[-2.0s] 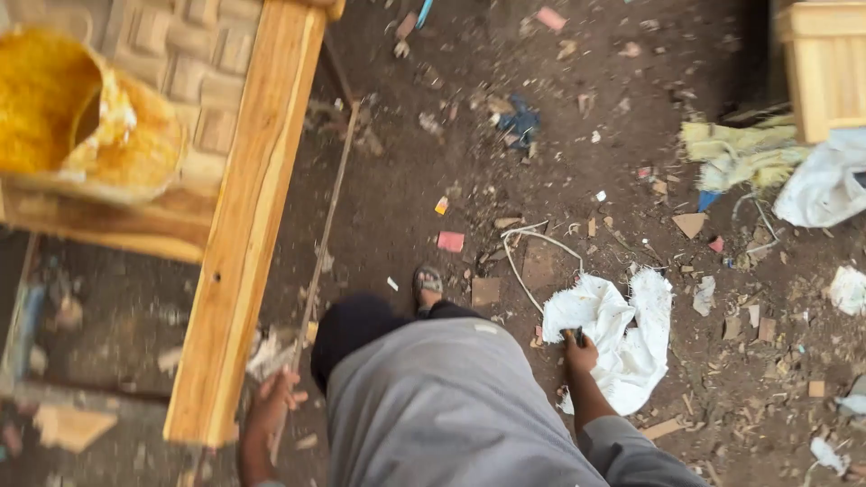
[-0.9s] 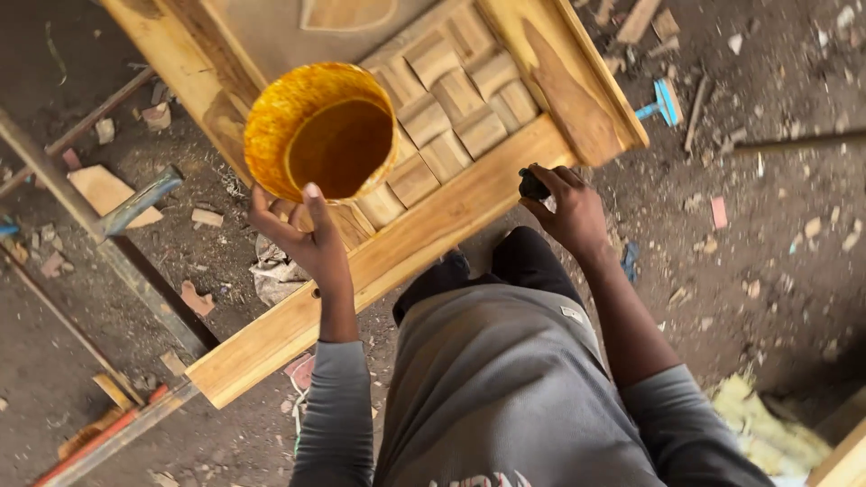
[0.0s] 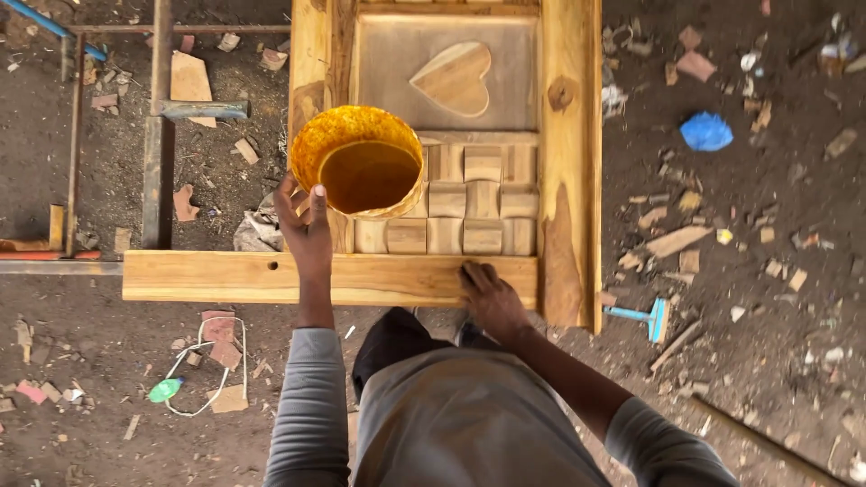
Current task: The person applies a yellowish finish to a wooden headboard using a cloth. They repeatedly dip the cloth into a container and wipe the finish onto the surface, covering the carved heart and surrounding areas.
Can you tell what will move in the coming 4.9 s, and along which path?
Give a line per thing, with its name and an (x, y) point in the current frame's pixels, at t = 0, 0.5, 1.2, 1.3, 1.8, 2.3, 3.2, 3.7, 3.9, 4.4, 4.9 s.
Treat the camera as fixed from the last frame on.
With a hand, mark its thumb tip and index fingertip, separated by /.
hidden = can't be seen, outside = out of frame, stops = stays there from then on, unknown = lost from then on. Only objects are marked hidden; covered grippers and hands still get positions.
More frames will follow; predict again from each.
small dark cloth: (470, 275) (470, 273) (463, 266) (448, 271) (431, 193) (410, 186) (393, 200) (391, 197) (389, 193) (399, 164) (391, 149)
yellow plastic container of finish: (357, 162) (366, 159) (380, 162) (379, 161) (373, 159) stops
left hand: (320, 188)/(295, 177) (326, 186)/(299, 170) (335, 184)/(305, 164) (334, 184)/(304, 163) (330, 180)/(300, 162) (331, 180)/(302, 161) (333, 181)/(306, 164) (299, 181)/(191, 129) outside outside (344, 234)/(295, 175)
right hand: (465, 300)/(461, 272) (478, 289)/(462, 271) (464, 267)/(457, 258) (443, 276)/(444, 257) (432, 207)/(436, 172) (406, 204)/(406, 165) (419, 221)/(375, 194) (407, 206)/(372, 187) (407, 205)/(373, 179) (403, 180)/(387, 144) (397, 156)/(396, 131)

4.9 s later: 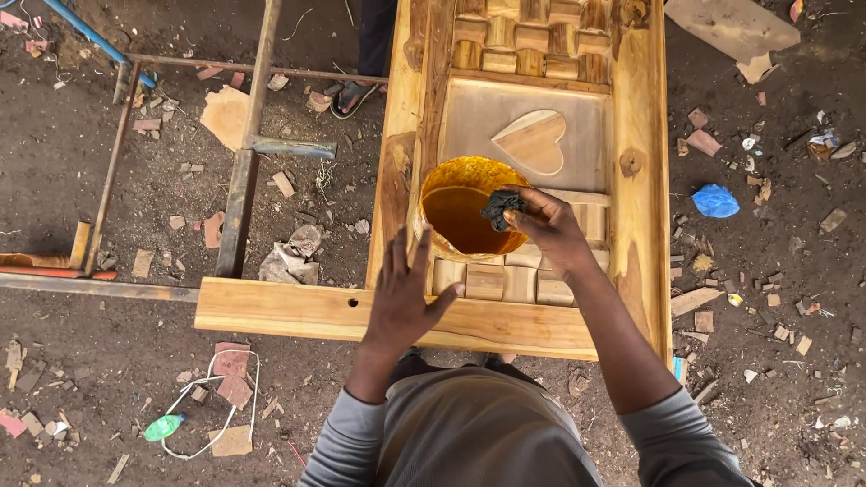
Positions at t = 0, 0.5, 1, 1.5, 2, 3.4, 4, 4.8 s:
small dark cloth: (502, 208) (515, 209) (491, 203) (488, 203) (490, 203) (481, 216) (473, 222) (463, 237)
left hand: (463, 287)/(423, 226) (411, 345)/(398, 342) (274, 359)/(254, 375) (314, 268)/(257, 273) (317, 274)/(259, 282) (334, 282)/(270, 285) stops
right hand: (510, 215)/(507, 192) (520, 219)/(518, 194) (501, 216)/(489, 190) (492, 215)/(487, 189) (495, 217)/(490, 191) (497, 237)/(475, 199) (485, 231)/(474, 210) (471, 244)/(455, 211)

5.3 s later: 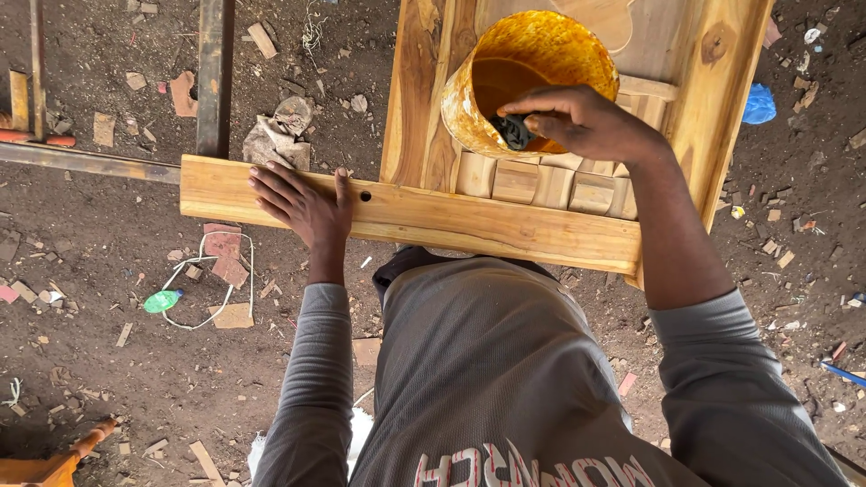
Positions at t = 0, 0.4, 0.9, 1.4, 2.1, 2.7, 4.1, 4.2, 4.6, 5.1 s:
small dark cloth: (513, 130) (516, 130) (520, 131) (525, 131) (542, 145) (524, 125) (512, 134) (510, 132) (504, 131) (533, 80)
right hand: (529, 125)/(503, 107) (529, 137)/(497, 115) (532, 138)/(509, 108) (517, 157)/(506, 116) (558, 166)/(531, 138) (512, 143)/(502, 103) (529, 149)/(497, 114) (524, 151)/(492, 114) (518, 149)/(497, 114) (532, 102)/(532, 62)

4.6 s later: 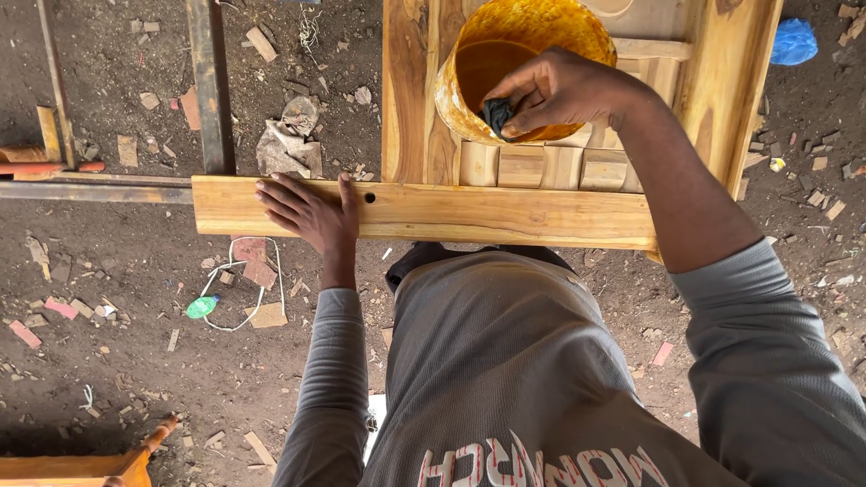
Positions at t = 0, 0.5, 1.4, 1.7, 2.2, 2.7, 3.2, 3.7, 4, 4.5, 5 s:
small dark cloth: (497, 115) (522, 58) (490, 71) (489, 75) (531, 31) (559, 42) outside outside outside outside outside
left hand: (343, 174)/(270, 176) (344, 174)/(271, 177) (345, 174)/(273, 177) (345, 177)/(272, 178) (342, 175)/(268, 175) (340, 175)/(269, 175) (392, 122)/(352, 100) (397, 92)/(357, 83) (393, 98)/(354, 95) stops
right hand: (513, 132)/(488, 98) (523, 82)/(519, 39) (514, 62)/(503, 69) (510, 64)/(499, 72) (531, 56)/(527, 16) (558, 74)/(569, 42) (649, 10)/outside outside outside outside outside

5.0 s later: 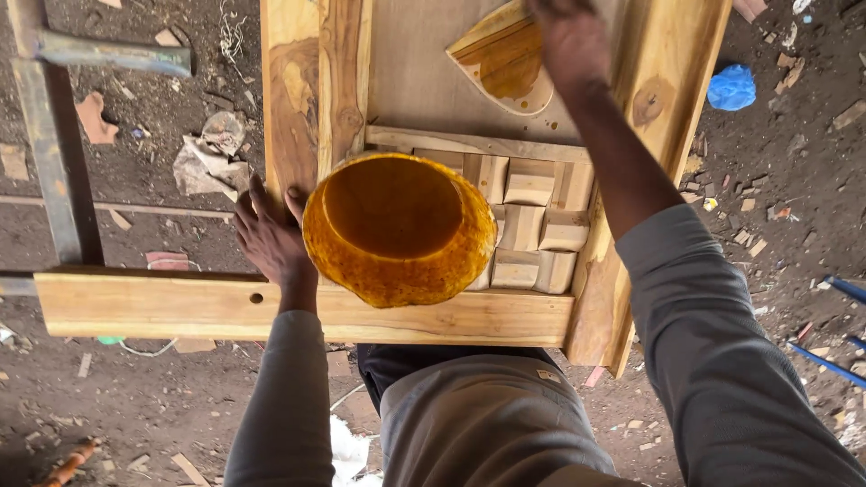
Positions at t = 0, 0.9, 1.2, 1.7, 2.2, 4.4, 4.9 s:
small dark cloth: (504, 54) (529, 82) (544, 31) (550, 31) (506, 99) hidden (386, 44)
left hand: (287, 190)/(249, 176) (277, 182)/(246, 175) (286, 175)/(253, 181) (276, 205)/(251, 180) (289, 178)/(273, 194) (292, 186)/(270, 196) (291, 184)/(276, 202)
right hand: (547, 35)/(523, 6) (557, 105)/(526, 88) (565, 47)/(547, 24) (568, 50)/(546, 24) (521, 117)/(504, 98) unknown

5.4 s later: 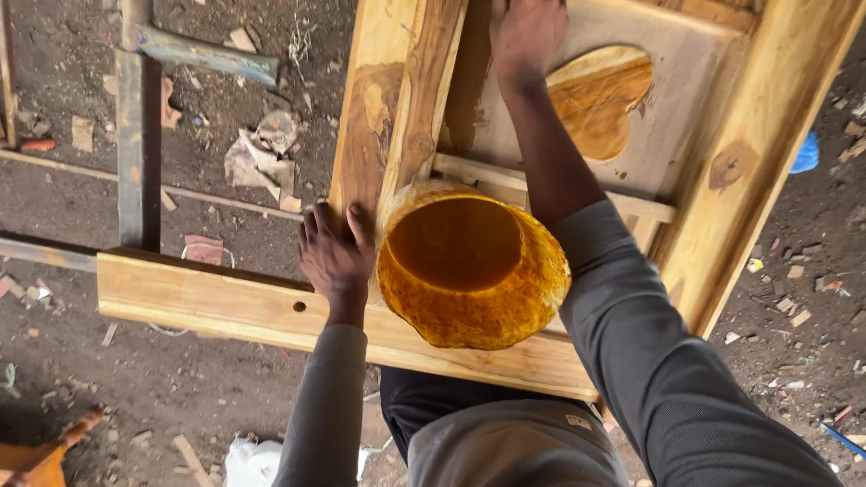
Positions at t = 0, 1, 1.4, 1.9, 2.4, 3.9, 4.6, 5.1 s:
small dark cloth: (483, 48) outside outside hidden hidden (571, 230) (578, 238) hidden
yellow plastic container of finish: (472, 266) (472, 266) (472, 266) (472, 266) (472, 266) (472, 266) (474, 284) (481, 219)
left hand: (352, 204)/(327, 212) (352, 219)/(324, 227) (346, 212)/(327, 227) (346, 219)/(323, 231) (343, 221)/(313, 226) (330, 186)/(322, 163) (424, 285)/(375, 206) (399, 272)/(379, 213)
right hand: outside (527, 17)/outside (549, 17)/outside (552, 18)/(548, 9) unknown

